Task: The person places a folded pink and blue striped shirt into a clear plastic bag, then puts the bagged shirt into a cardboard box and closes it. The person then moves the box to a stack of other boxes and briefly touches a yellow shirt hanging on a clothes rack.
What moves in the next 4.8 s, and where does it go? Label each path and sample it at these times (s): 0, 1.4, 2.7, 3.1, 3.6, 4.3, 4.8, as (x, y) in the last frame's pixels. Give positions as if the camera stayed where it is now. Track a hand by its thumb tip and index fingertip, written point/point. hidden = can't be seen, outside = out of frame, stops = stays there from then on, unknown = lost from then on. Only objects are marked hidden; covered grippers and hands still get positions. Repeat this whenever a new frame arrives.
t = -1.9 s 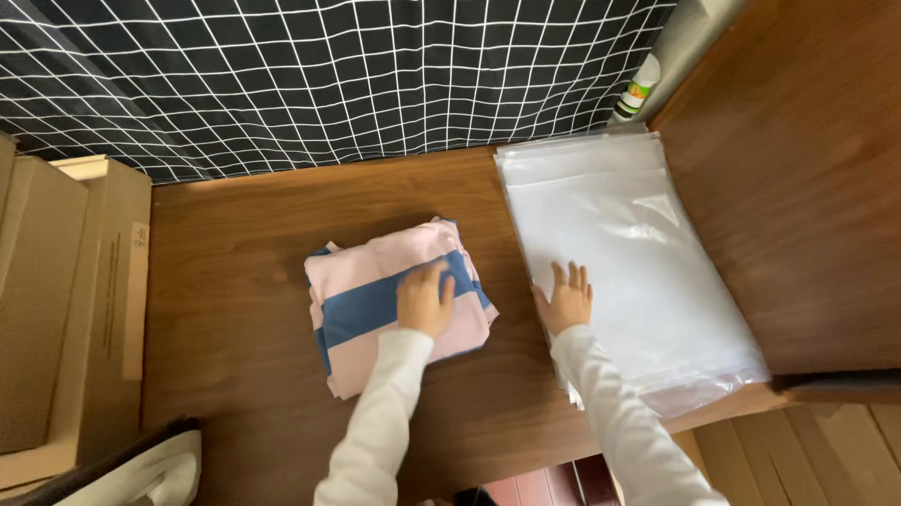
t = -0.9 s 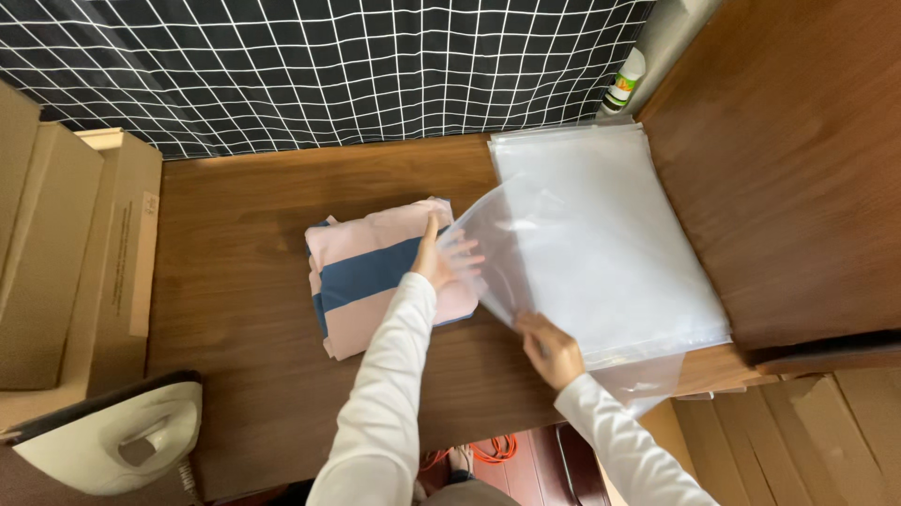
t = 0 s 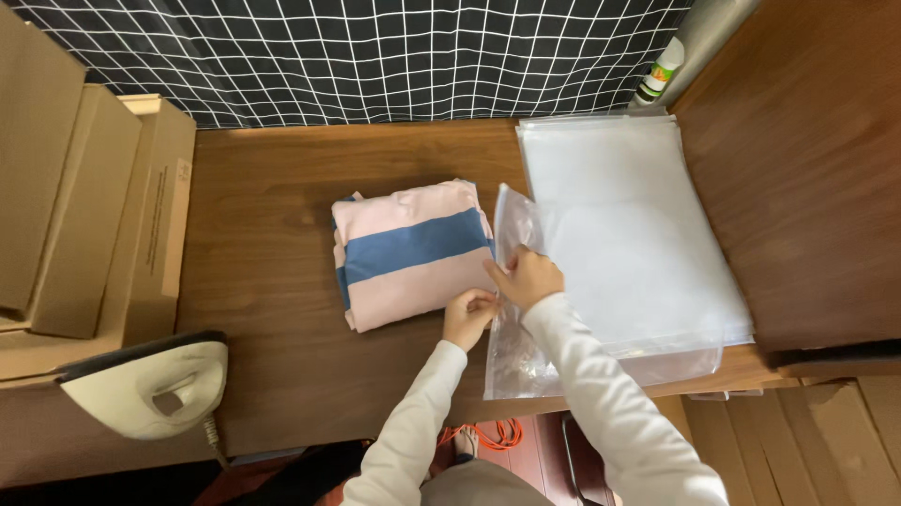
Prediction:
clear plastic zip bag: (591, 295) (559, 297) (555, 288) (554, 272) (557, 252) (544, 259) (552, 269)
left hand: (502, 312)/(496, 303) (492, 212)/(504, 196) (441, 212)/(443, 212) (470, 187)/(469, 190) (483, 266)/(469, 231) (394, 279)/(347, 292) (405, 290)/(383, 283)
right hand: (485, 272)/(514, 279) (497, 295)/(497, 290) (675, 182)/(671, 184) (512, 265)/(523, 259) (529, 258)/(531, 252) (518, 268)/(507, 263) (496, 290)/(524, 280)

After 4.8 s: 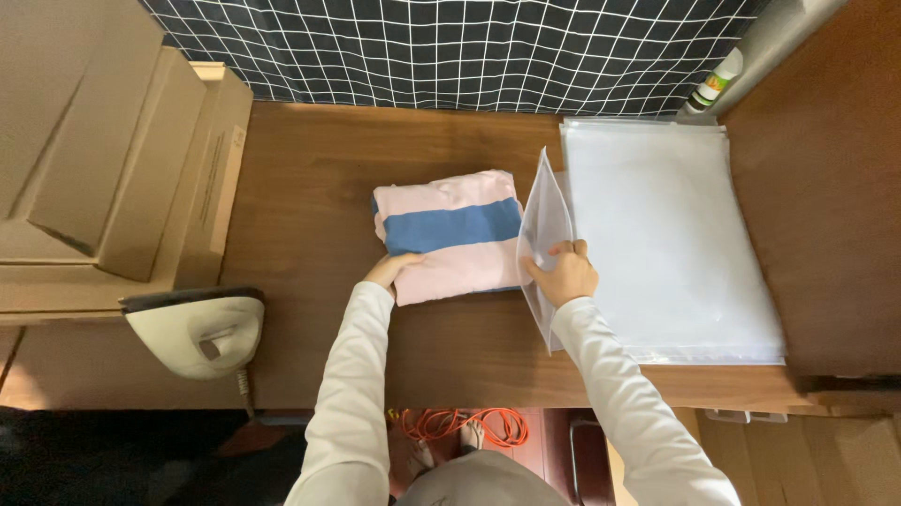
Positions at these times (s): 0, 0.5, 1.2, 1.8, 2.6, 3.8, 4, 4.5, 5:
folded pink and blue striped shirt: (450, 233) (386, 222) (457, 261) (466, 267) (474, 278) (483, 303) (491, 311) (503, 305) (508, 314)
clear plastic zip bag: (584, 256) (564, 253) (574, 253) (567, 231) (564, 230) (556, 197) (553, 198) (559, 201) (566, 210)
left hand: (437, 260)/(415, 253) (380, 244)/(368, 233) (444, 308)/(428, 291) (485, 327)/(456, 311) (388, 218)/(432, 233) (476, 254)/(463, 233) (491, 262)/(479, 239) (492, 274)/(484, 258) (500, 292)/(495, 271)
right hand: (524, 272)/(554, 266) (504, 290)/(530, 261) (539, 258)/(538, 252) (530, 268)/(546, 233) (525, 284)/(514, 262) (500, 237)/(498, 224) (497, 237)/(492, 225) (527, 296)/(522, 274) (550, 307)/(538, 284)

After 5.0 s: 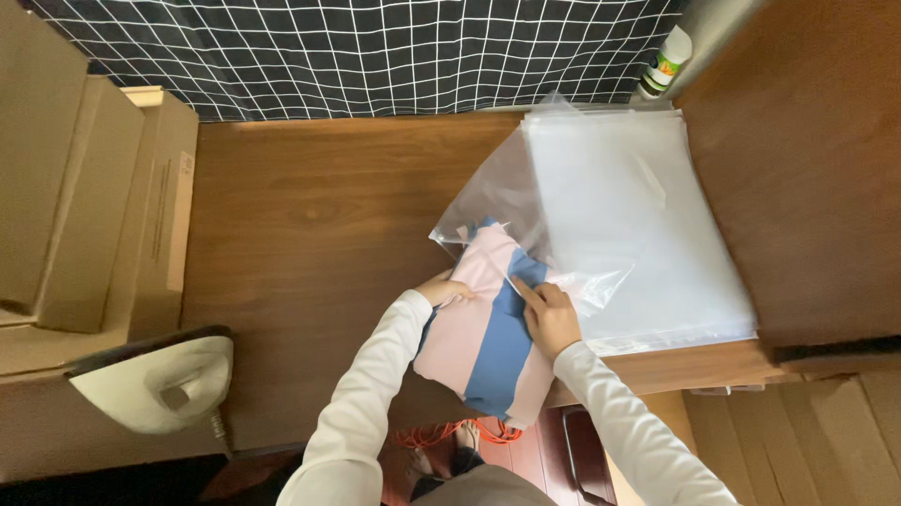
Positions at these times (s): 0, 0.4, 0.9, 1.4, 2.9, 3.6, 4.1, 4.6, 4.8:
folded pink and blue striped shirt: (490, 326) (496, 305) (510, 287) (506, 298) (498, 292) (497, 260) (498, 233) (507, 235) (510, 225)
clear plastic zip bag: (538, 214) (526, 193) (516, 211) (535, 221) (496, 215) (493, 219) (488, 230) stops
left hand: (480, 304)/(473, 280) (480, 297)/(472, 276) (500, 273)/(490, 263) (507, 286)/(499, 264) (484, 378)/(471, 358) (488, 304)/(466, 296) (486, 268)/(485, 262) (482, 254)/(486, 249) (488, 251)/(492, 252)
right hand: (531, 313)/(517, 291) (556, 319)/(559, 294) (562, 344)/(571, 314) (519, 275)/(509, 247) (490, 310)/(503, 276) (508, 316)/(495, 281) (526, 331)/(505, 294) (486, 306)/(468, 273) (487, 325)/(465, 291)

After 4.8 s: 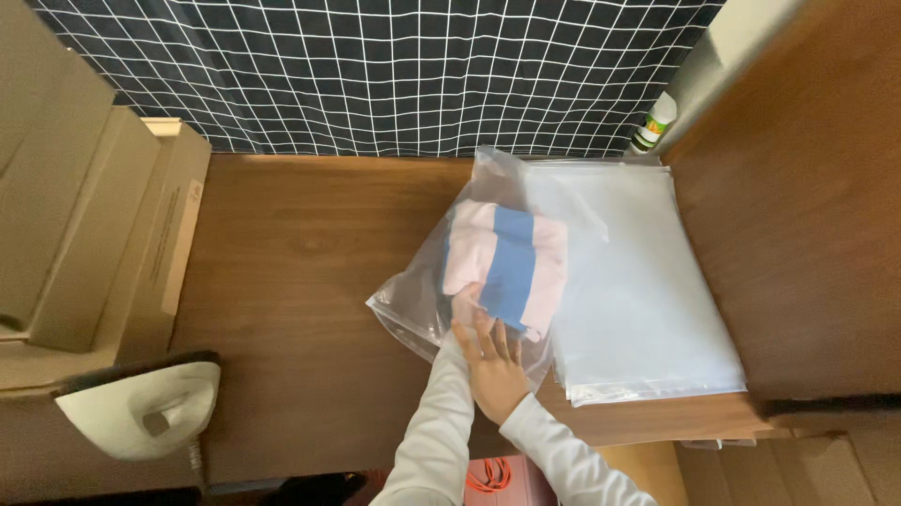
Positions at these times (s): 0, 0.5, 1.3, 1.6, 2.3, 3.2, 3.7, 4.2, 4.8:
folded pink and blue striped shirt: (505, 267) (526, 250) (514, 259) stops
clear plastic zip bag: (481, 270) (493, 274) (485, 285) (486, 294) (485, 288) (482, 293) (483, 292) (484, 300) (485, 300)
left hand: (483, 291)/(487, 293) (502, 257)/(498, 259) (379, 355)/(379, 370) (391, 315)/(385, 317) (408, 346)/(407, 349) (351, 310)/(350, 310) (353, 310)/(353, 310) (360, 315)/(363, 319) (348, 319)/(351, 320)
right hand: (479, 366)/(459, 330) (490, 383)/(465, 346) (452, 400)/(453, 355) (422, 413)/(415, 384) (522, 415)/(527, 410) (512, 440)/(512, 431) (531, 437)/(524, 425) (390, 368)/(383, 365) (365, 320)/(359, 326)

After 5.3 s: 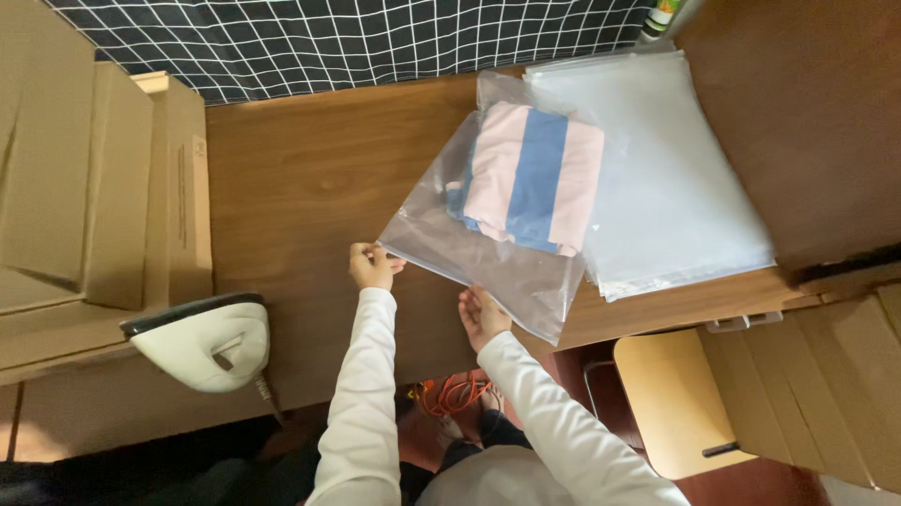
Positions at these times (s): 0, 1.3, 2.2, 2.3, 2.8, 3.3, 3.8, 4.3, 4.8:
clear plastic zip bag: (504, 211) (474, 192) (430, 135) stops
left hand: (377, 253)/(377, 252) (414, 250)/(418, 247) unknown
right hand: (475, 291)/(474, 296) (509, 294)/(508, 293) (616, 406)/(598, 395) (657, 424)/(635, 408) outside outside outside outside outside

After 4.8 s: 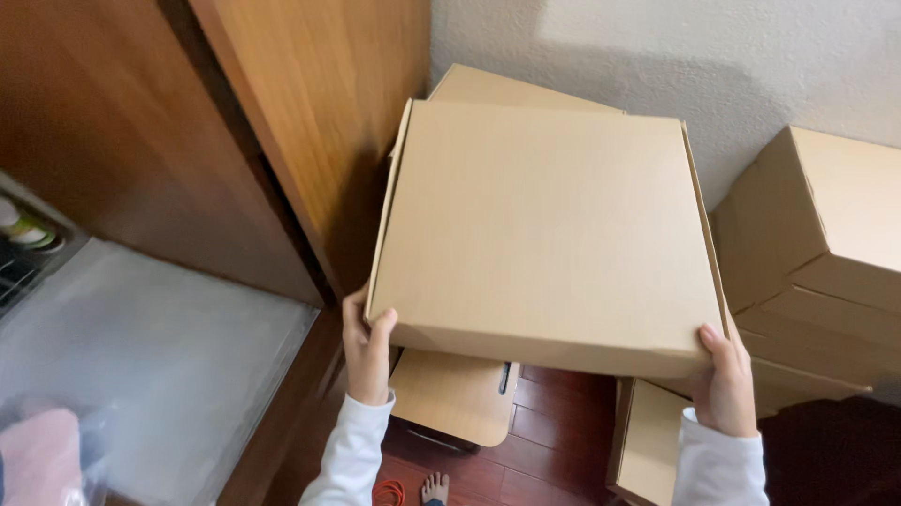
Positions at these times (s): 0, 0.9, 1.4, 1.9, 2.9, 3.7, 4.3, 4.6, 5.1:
folded pink and blue striped shirt: (39, 458) (39, 458) (39, 458) (39, 458) (68, 429) (124, 393) stops
clear plastic zip bag: (51, 450) (51, 450) (51, 450) outside (118, 438) (164, 407) stops
brown cardboard mailer box: (546, 236) outside outside outside outside outside outside outside outside
left hand: (391, 318)/(378, 292) outside outside outside outside outside outside outside outside
right hand: (704, 335)/(698, 309) outside/(413, 454) outside (145, 497)/(165, 494) (164, 370)/(162, 356) (181, 409)/(172, 415) outside outside outside

